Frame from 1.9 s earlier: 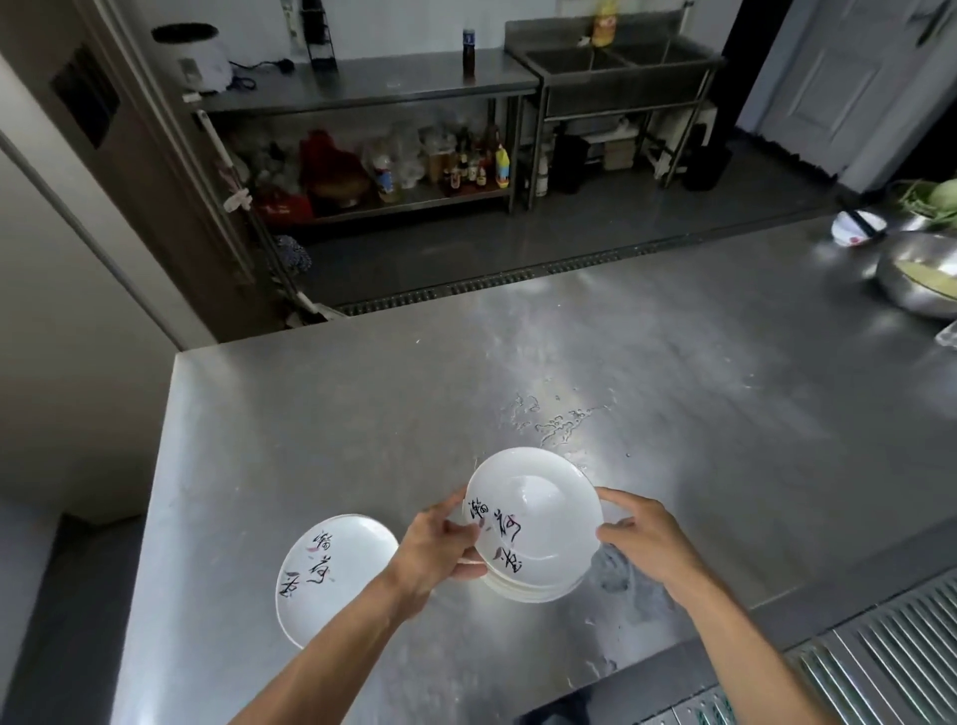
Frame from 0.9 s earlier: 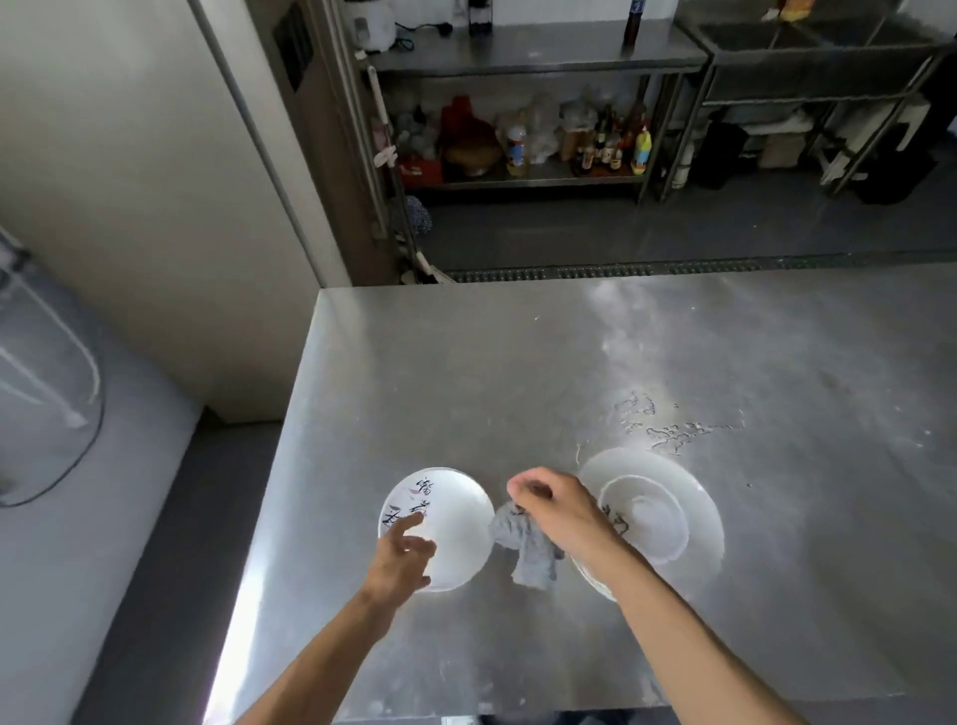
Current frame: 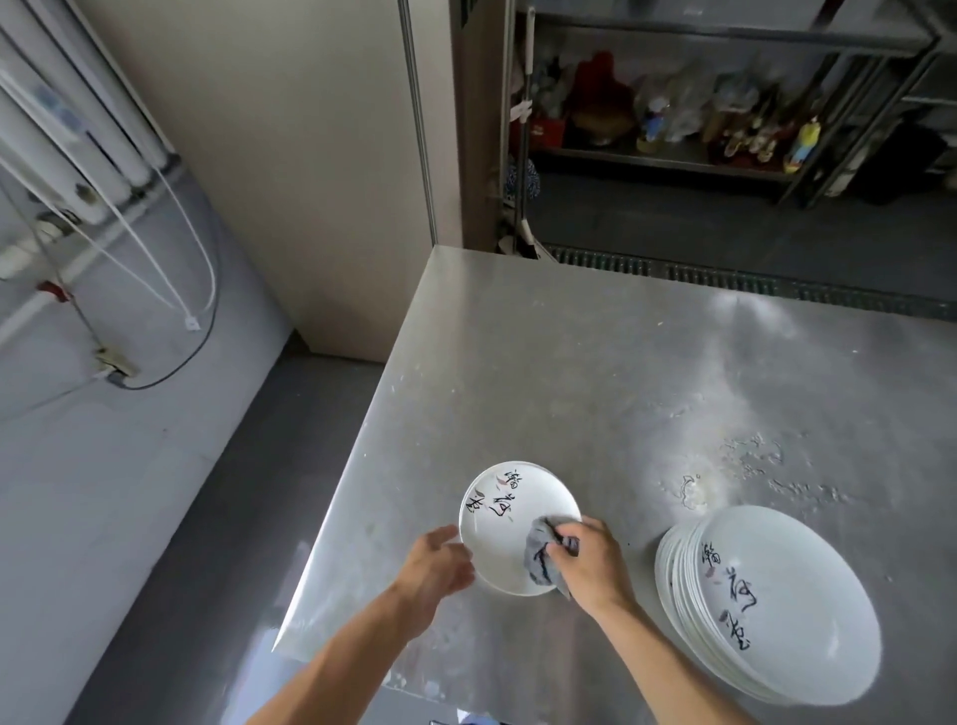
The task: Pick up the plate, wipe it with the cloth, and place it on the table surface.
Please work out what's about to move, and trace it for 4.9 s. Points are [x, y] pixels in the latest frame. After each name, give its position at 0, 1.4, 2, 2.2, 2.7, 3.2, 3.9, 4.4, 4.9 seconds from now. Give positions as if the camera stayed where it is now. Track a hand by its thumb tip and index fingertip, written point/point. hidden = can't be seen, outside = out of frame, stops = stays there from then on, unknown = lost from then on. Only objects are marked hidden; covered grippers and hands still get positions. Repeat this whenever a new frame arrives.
white plate with black calligraphy: [519, 525] [519, 503] [464, 476] [457, 485] [483, 479] [482, 490] [437, 454] [423, 454] [460, 473]
gray cloth: [546, 553] [548, 489] [461, 515] [484, 498] [439, 490] [503, 440] [459, 494] [542, 501] [507, 538]
left hand: [474, 561]/[461, 538] [480, 549]/[480, 496] [421, 541]/[433, 481] [410, 545]/[414, 481] [431, 539]/[445, 474] [418, 537]/[400, 450] [385, 525]/[357, 438] [381, 521]/[346, 450] [408, 512]/[408, 476]
right hand: [551, 548]/[551, 541] [543, 517]/[543, 472] [445, 552]/[477, 546] [479, 521]/[502, 525] [431, 514]/[424, 455] [507, 469]/[504, 428] [476, 512]/[455, 484] [533, 476]/[522, 446] [492, 507]/[503, 501]

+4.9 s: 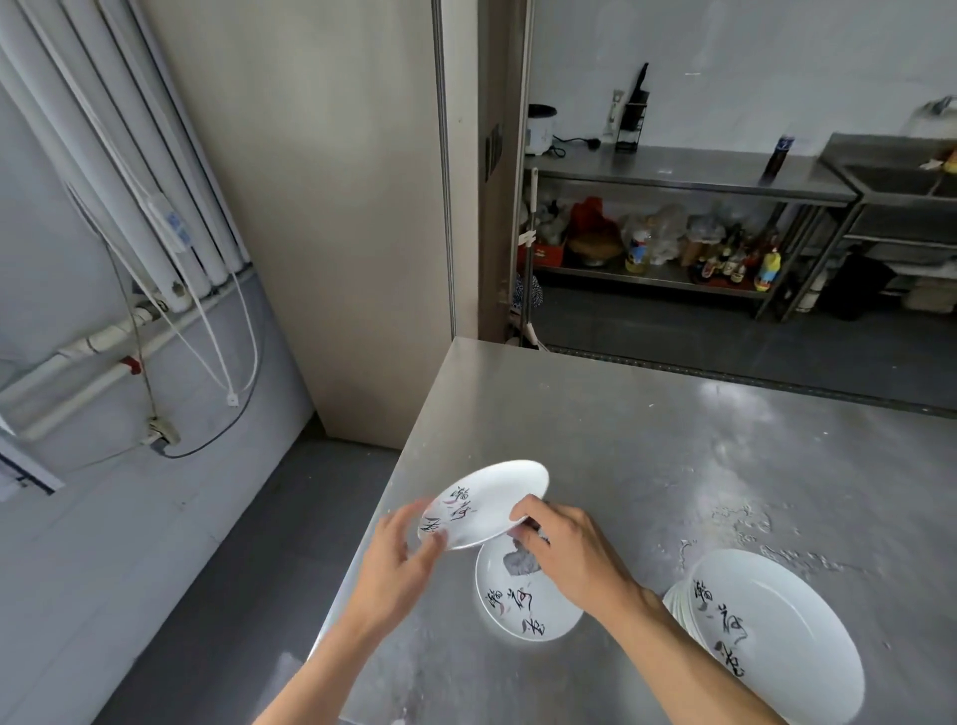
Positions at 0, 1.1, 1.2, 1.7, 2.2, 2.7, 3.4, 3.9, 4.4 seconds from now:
white plate with black calligraphy: [483, 504] [484, 535] [488, 544] [485, 535] [479, 536] [459, 524] [442, 492] [459, 518] [432, 486]
gray cloth: [523, 556] [480, 479] [483, 483] [473, 523] [478, 501] [531, 515] [426, 528] [503, 472] [436, 522]
left hand: [442, 527]/[442, 497] [462, 537]/[467, 517] [465, 548]/[466, 527] [457, 542]/[461, 520] [461, 538]/[459, 518] [432, 524]/[432, 503] [402, 494]/[421, 488] [420, 504]/[432, 494] [388, 484]/[412, 478]
right hand: [511, 529]/[520, 523] [494, 531]/[468, 509] [493, 532]/[468, 496] [478, 546]/[474, 518] [484, 521]/[472, 487] [528, 508]/[526, 491] [449, 539]/[434, 532] [520, 486]/[503, 480] [468, 528]/[436, 523]

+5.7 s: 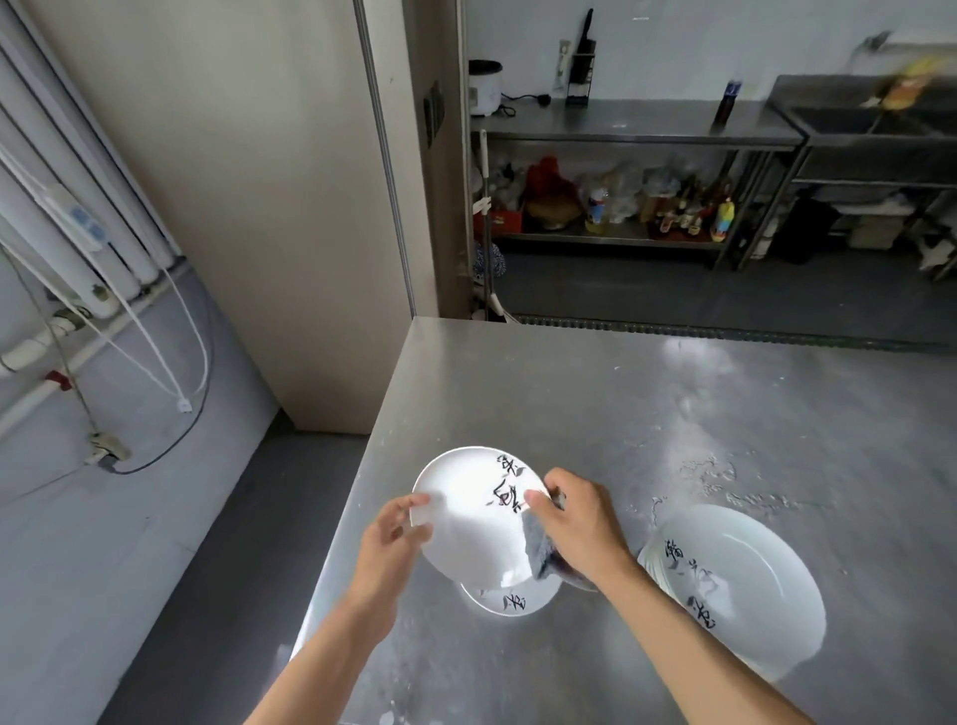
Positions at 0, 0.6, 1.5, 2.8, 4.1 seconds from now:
white plate with black calligraphy: [481, 516] [710, 526] [853, 577] [747, 580] [747, 580]
white plate with black calligraphy: [510, 596] [510, 596] [510, 596] [510, 596] [492, 507]
gray cloth: [547, 552] [766, 635] [866, 705] [522, 574] [472, 537]
left hand: [430, 530]/[440, 502] [587, 553]/[579, 488] [678, 576]/[694, 525] [474, 605]/[452, 571] [454, 565]/[453, 536]
right hand: [532, 493]/[561, 508] [715, 572]/[702, 521] [830, 641]/[816, 596] [541, 579]/[543, 547] [471, 552]/[448, 529]

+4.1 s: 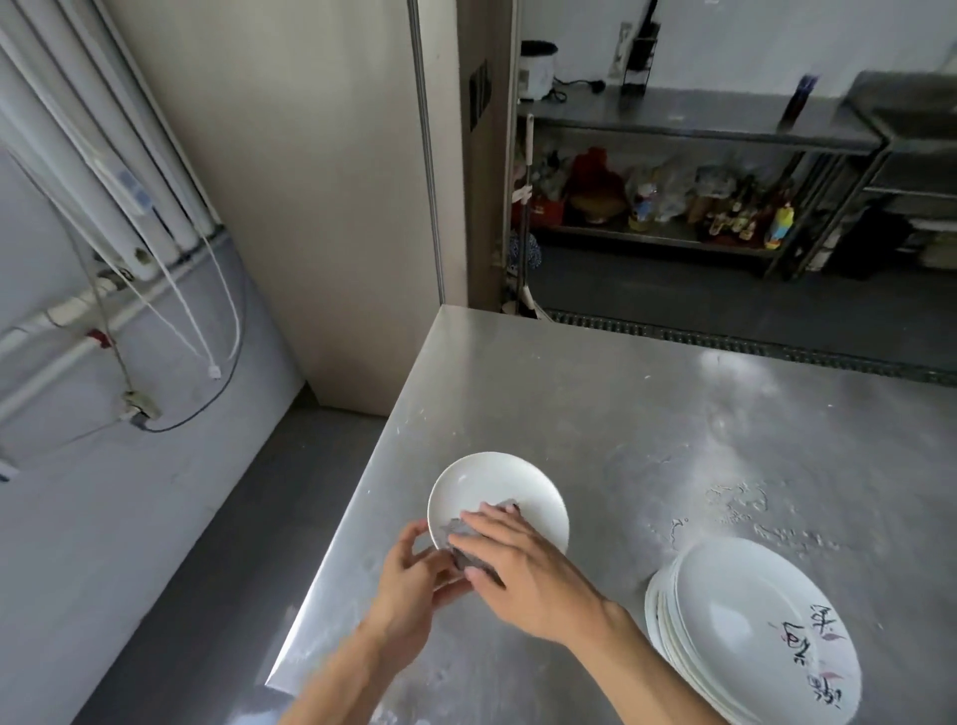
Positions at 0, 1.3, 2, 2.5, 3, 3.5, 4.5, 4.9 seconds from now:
white plate with black calligraphy: [498, 513] [487, 533] [475, 477] [504, 452] [536, 413] [533, 377] [513, 379] [529, 372]
gray cloth: [474, 544] [501, 482] [479, 495] [515, 415] [484, 387] [520, 351] [553, 450] [568, 424]
left hand: [453, 569]/[455, 539] [441, 569]/[433, 497] [441, 524]/[425, 462] [462, 497]/[451, 426] [489, 453]/[481, 382] [490, 426]/[478, 355] [468, 424]/[455, 374] [500, 442]/[535, 408]
right hand: [471, 559]/[449, 532] [508, 511]/[502, 472] [501, 509]/[479, 496] [533, 435]/[520, 402] [500, 417]/[474, 385] [542, 383]/[517, 341] [556, 436]/[558, 427] [565, 409]/[567, 403]

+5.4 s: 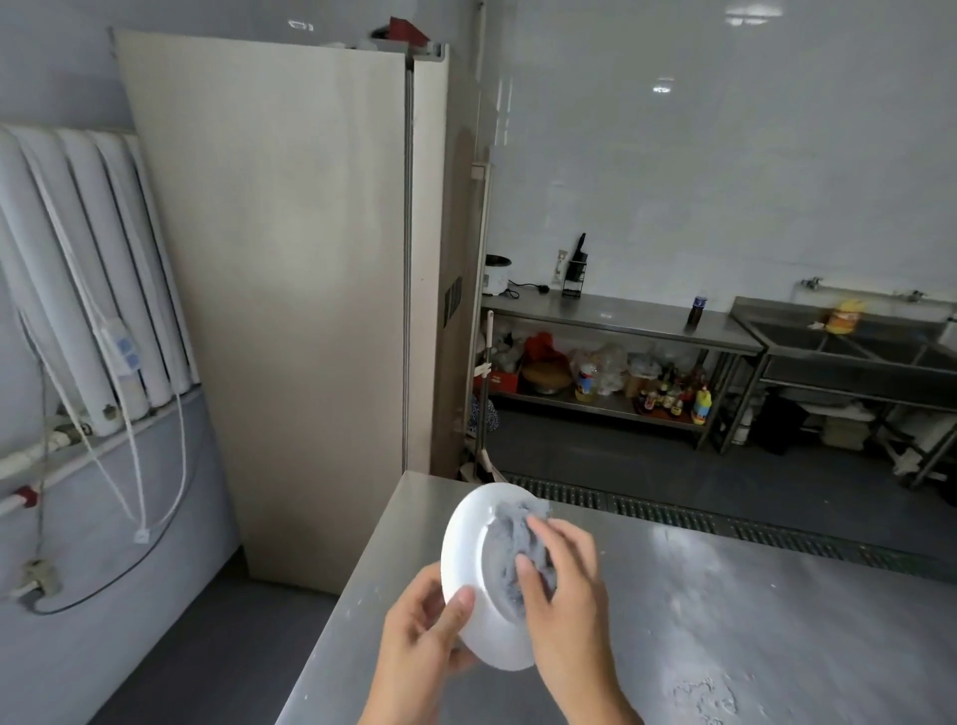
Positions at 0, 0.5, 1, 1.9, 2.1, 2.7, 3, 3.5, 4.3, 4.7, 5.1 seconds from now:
white plate with black calligraphy: [502, 576] [487, 589] [454, 552] [456, 566] [449, 563] [414, 550] [423, 555] [481, 588] outside outside outside
gray cloth: [522, 547] [523, 542] [433, 560] [488, 525] [442, 537] [466, 601] [502, 643] [591, 711] outside outside outside
left hand: [482, 591]/[480, 574] [451, 596]/[456, 577] [432, 572]/[442, 548] [427, 555]/[443, 535] [425, 554]/[445, 536] [378, 557]/[389, 540] [379, 552]/[394, 537] [453, 564]/[460, 576] outside/[604, 686] outside outside
right hand: [519, 559]/[521, 519] [534, 561]/[528, 528] [461, 602]/[427, 557] [496, 514]/[482, 480] [456, 535]/[425, 504] [488, 608]/[459, 594] [520, 615]/[502, 619] [550, 616]/[548, 611] outside/[707, 715] outside outside

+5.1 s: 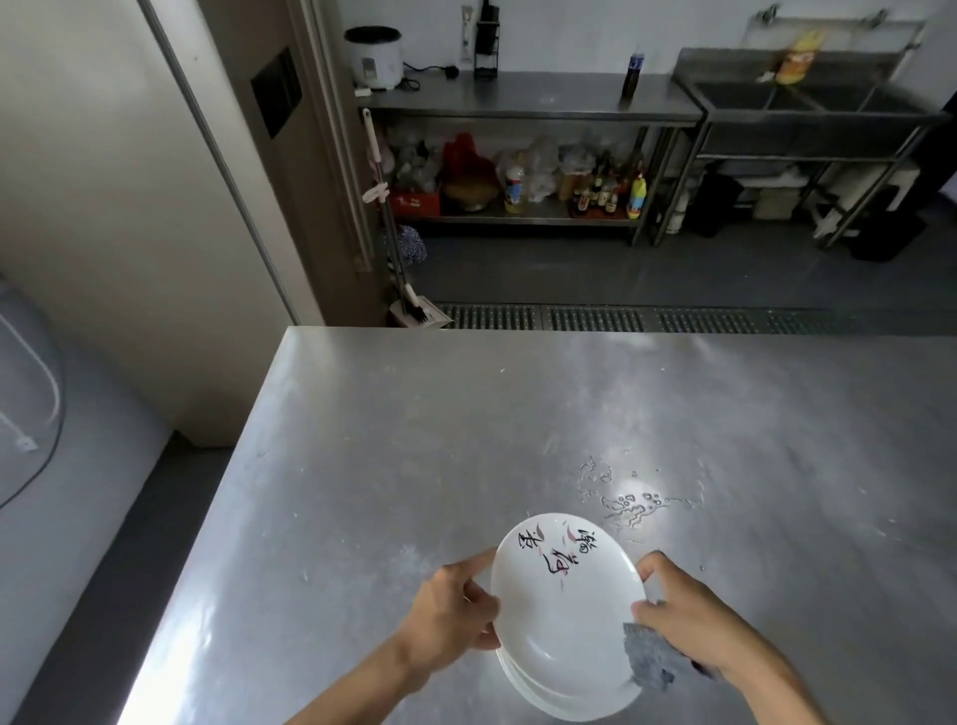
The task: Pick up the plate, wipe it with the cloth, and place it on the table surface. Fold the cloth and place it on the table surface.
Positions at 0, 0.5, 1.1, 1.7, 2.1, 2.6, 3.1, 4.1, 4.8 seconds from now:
gray cloth: [655, 656] [665, 668] [665, 625] [482, 577] [403, 568] [357, 564] [331, 587] [333, 554] [355, 589]
left hand: [485, 610]/[521, 555] [488, 617]/[527, 561] [494, 609]/[519, 558] [448, 520]/[443, 532] [360, 529]/[354, 546] [253, 565]/[249, 564] [305, 616]/[286, 620] [268, 549]/[296, 514] [315, 580]/[319, 579]
right hand: [641, 619]/[639, 596] [649, 617]/[654, 601] [636, 572]/[643, 574] [482, 508]/[477, 534] [406, 560]/[414, 538] [381, 499]/[397, 490] [316, 523]/[340, 519] [324, 553]/[321, 538] [377, 537]/[363, 545]

